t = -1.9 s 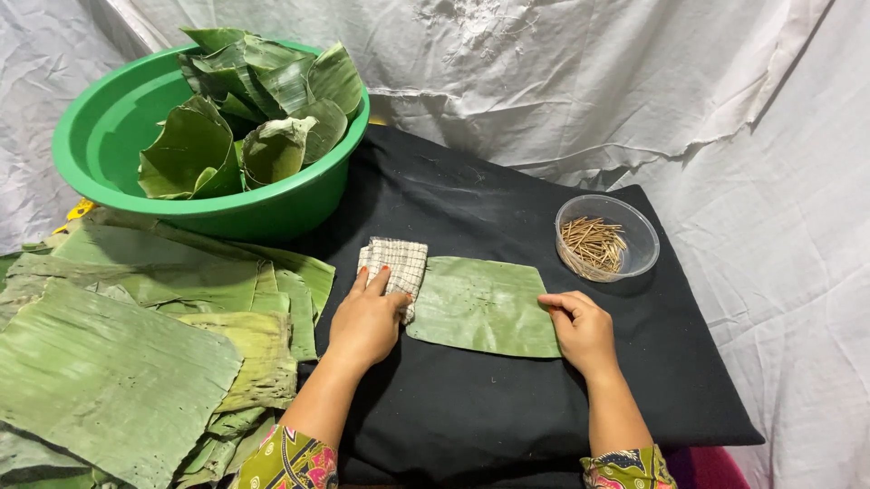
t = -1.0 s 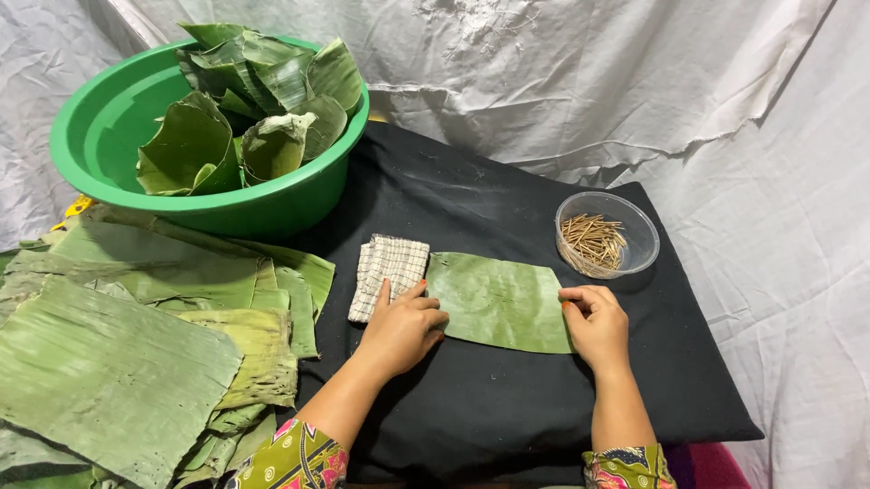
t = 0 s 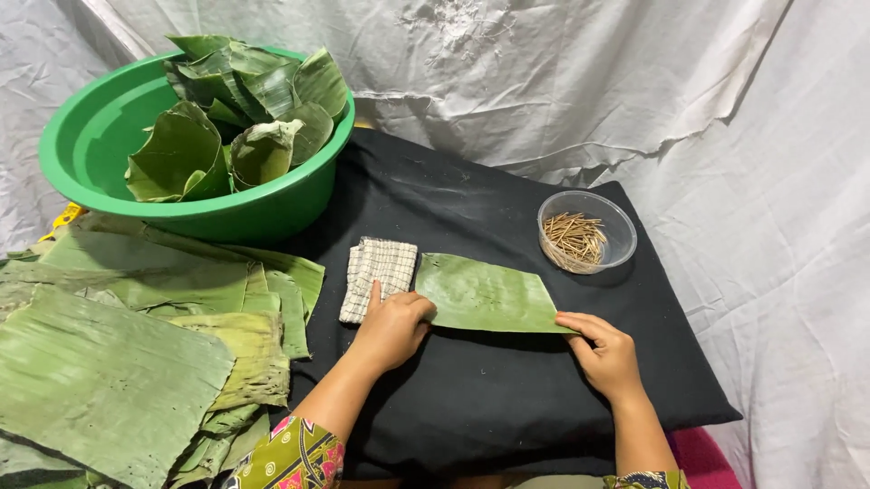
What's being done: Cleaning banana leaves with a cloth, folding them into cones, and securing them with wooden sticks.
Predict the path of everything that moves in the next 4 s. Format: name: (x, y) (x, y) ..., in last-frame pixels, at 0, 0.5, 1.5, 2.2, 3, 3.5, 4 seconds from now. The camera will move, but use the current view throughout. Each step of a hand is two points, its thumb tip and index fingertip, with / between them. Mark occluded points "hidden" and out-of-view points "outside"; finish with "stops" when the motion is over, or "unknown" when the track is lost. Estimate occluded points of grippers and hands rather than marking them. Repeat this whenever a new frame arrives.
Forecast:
rectangular banana leaf piece: (489, 296) (489, 294) (524, 319) (489, 305) stops
left hand: (421, 328)/(429, 316) (421, 318)/(425, 311) (432, 293)/(442, 284) (429, 295)/(430, 262) (425, 290)/(417, 268) (406, 302)/(405, 281) (391, 292)/(395, 268)
right hand: (571, 339)/(559, 320) (573, 337)/(563, 319) (634, 313)/(634, 294) (559, 277)/(562, 266) (541, 303)/(568, 271) (546, 301)/(547, 278) (543, 299)/(549, 275)

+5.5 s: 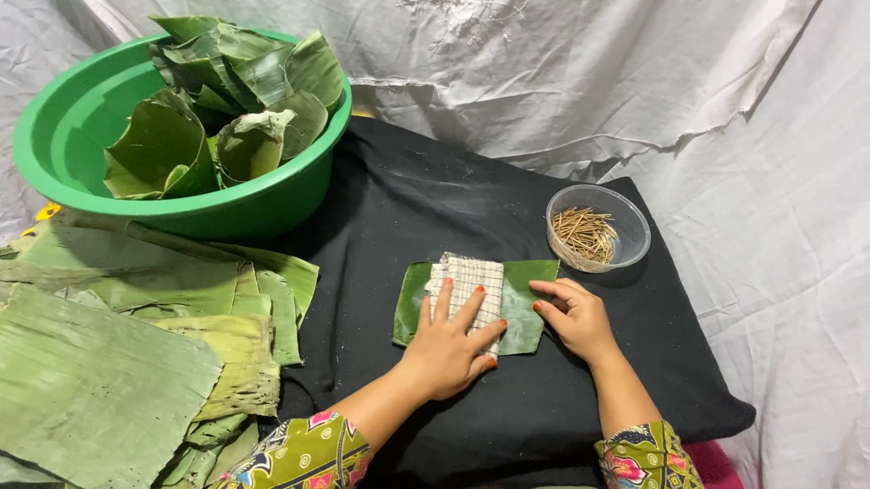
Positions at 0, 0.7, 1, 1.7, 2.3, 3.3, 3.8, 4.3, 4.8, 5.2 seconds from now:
folded white checkered cloth: (465, 306) (431, 294) (471, 310) (419, 309) (455, 308) (426, 297) (469, 312) (442, 301) (440, 298) (474, 315)
left hand: (494, 360)/(501, 325) (473, 347)/(464, 302) (499, 375)/(501, 322) (445, 338)/(442, 295) (481, 345)/(478, 301) (458, 324)/(449, 284) (489, 353)/(492, 306) (465, 334)/(462, 292) (464, 333)/(460, 290) (485, 358)/(491, 310)

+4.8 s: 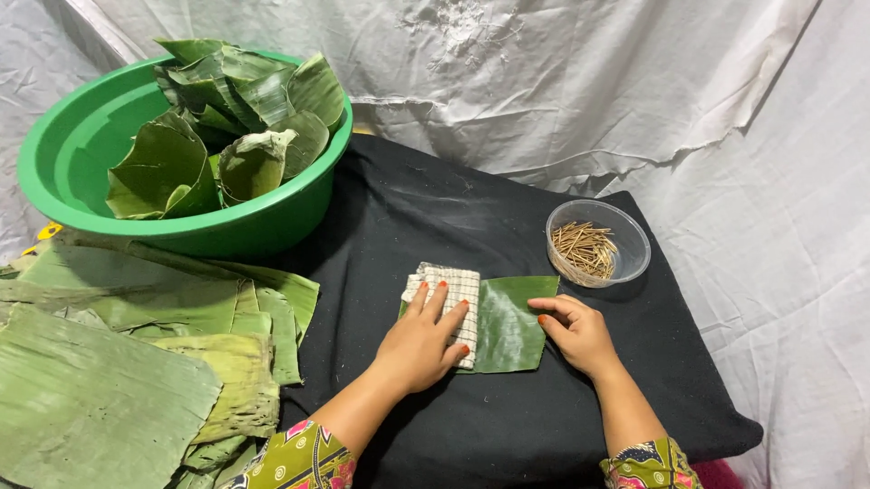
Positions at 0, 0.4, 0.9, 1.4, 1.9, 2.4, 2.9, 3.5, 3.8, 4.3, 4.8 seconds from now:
folded white checkered cloth: (442, 314) (474, 331) (440, 312) (455, 320) (460, 328) (426, 318) (461, 320) (462, 326) (444, 316) (435, 313) (473, 325)
left hand: (465, 348)/(462, 305) (487, 373)/(493, 325) (464, 345)/(459, 301) (478, 358)/(474, 313) (480, 365)/(479, 317) (454, 350)/(441, 304) (486, 358)/(479, 309) (482, 374)/(484, 322) (467, 359)/(466, 311) (461, 351)/(457, 303) (482, 363)/(479, 318)

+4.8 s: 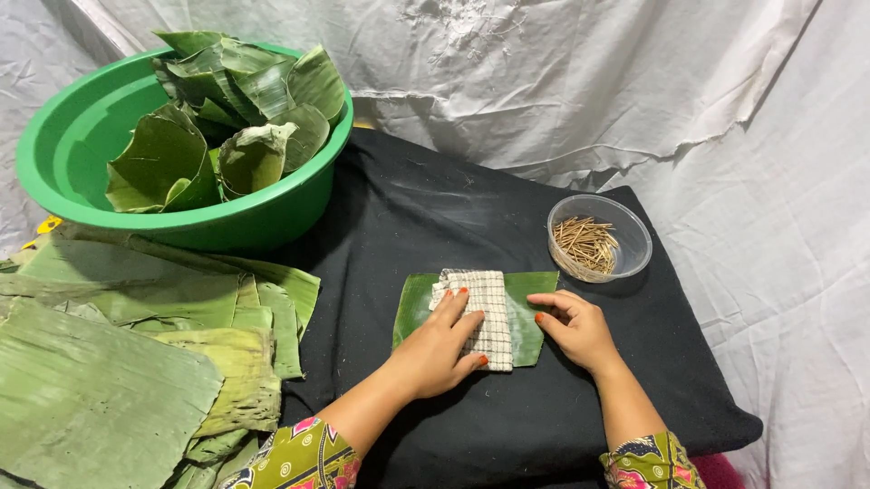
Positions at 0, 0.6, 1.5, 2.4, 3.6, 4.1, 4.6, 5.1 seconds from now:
folded white checkered cloth: (473, 319) (484, 318) (472, 315) (491, 304) (510, 295) (491, 305) (480, 310) (504, 296)
left hand: (482, 358)/(479, 312) (443, 338)/(437, 292) (428, 348)/(413, 286) stops
right hand: (539, 317)/(529, 300) (549, 308)/(552, 283) (450, 335)/(459, 293) (476, 317)/(482, 280) (494, 312)/(507, 272) (482, 323)/(481, 279) (470, 336)/(469, 284) (489, 318)/(495, 272)

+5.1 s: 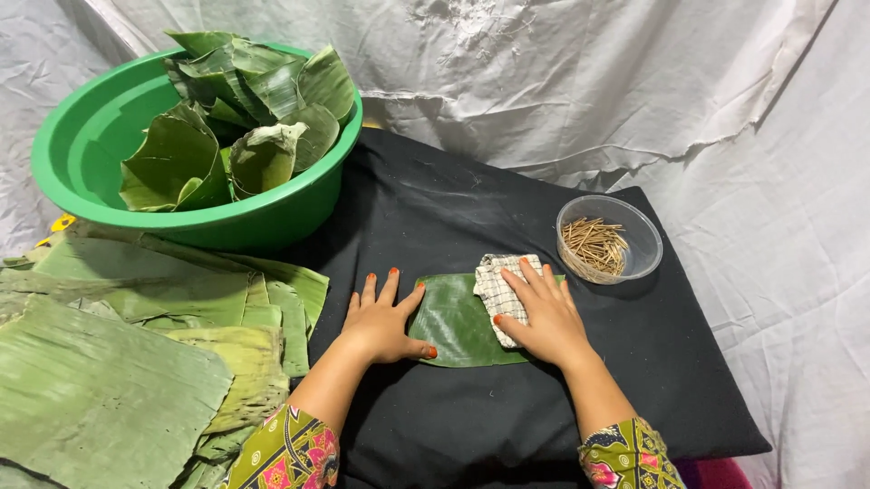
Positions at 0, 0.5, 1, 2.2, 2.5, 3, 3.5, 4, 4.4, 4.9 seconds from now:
folded white checkered cloth: (513, 299) (478, 321) (498, 305) (476, 319) (512, 303) (506, 302) (467, 324) (479, 315) (500, 305) (511, 298)
right hand: (498, 320)/(504, 274) (468, 356)/(465, 298) (486, 330)/(488, 280) (474, 342)/(465, 294) (503, 323)/(511, 276) (493, 321)/(502, 275) (459, 372)/(457, 300) (473, 346)/(467, 296) (486, 329)/(488, 281) (511, 320)/(504, 280)

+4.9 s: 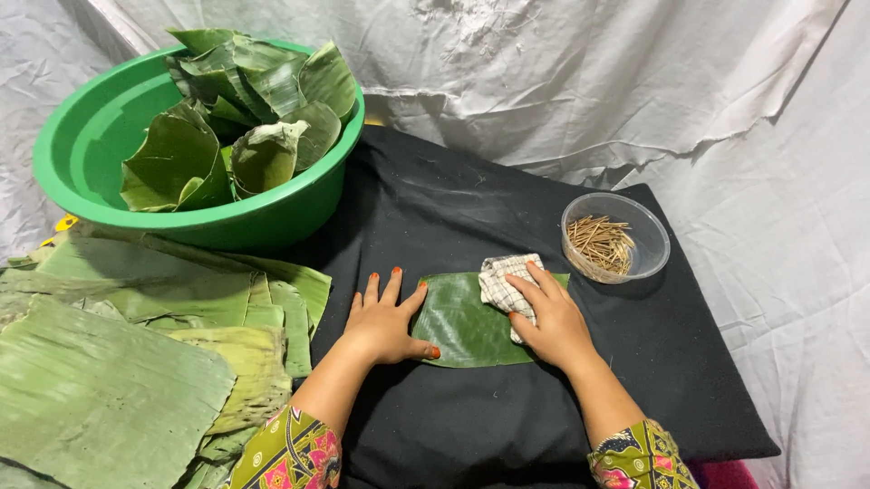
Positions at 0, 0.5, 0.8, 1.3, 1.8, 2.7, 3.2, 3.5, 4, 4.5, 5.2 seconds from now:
folded white checkered cloth: (515, 296) (472, 319) (479, 316) (511, 312) (563, 319) (655, 337) (652, 337) (652, 337) (662, 349) stops
left hand: (437, 350)/(421, 287) (437, 350)/(420, 286) (439, 350)/(421, 286) (437, 348)/(422, 286) (440, 351)/(422, 288) (439, 351)/(423, 289) (415, 375)/(433, 345) (417, 361)/(423, 357) (419, 357)/(419, 354) (423, 355)/(421, 349) (429, 358)/(422, 353)
right hand: (515, 318)/(508, 279) (466, 359)/(461, 303) (472, 350)/(466, 299) (500, 337)/(501, 289) (563, 345)/(555, 302) (639, 347)/(652, 315) (631, 347)/(650, 315) (636, 347)/(655, 319) (540, 368)/(543, 342) (553, 343)/(548, 336) (557, 339)/(557, 340)

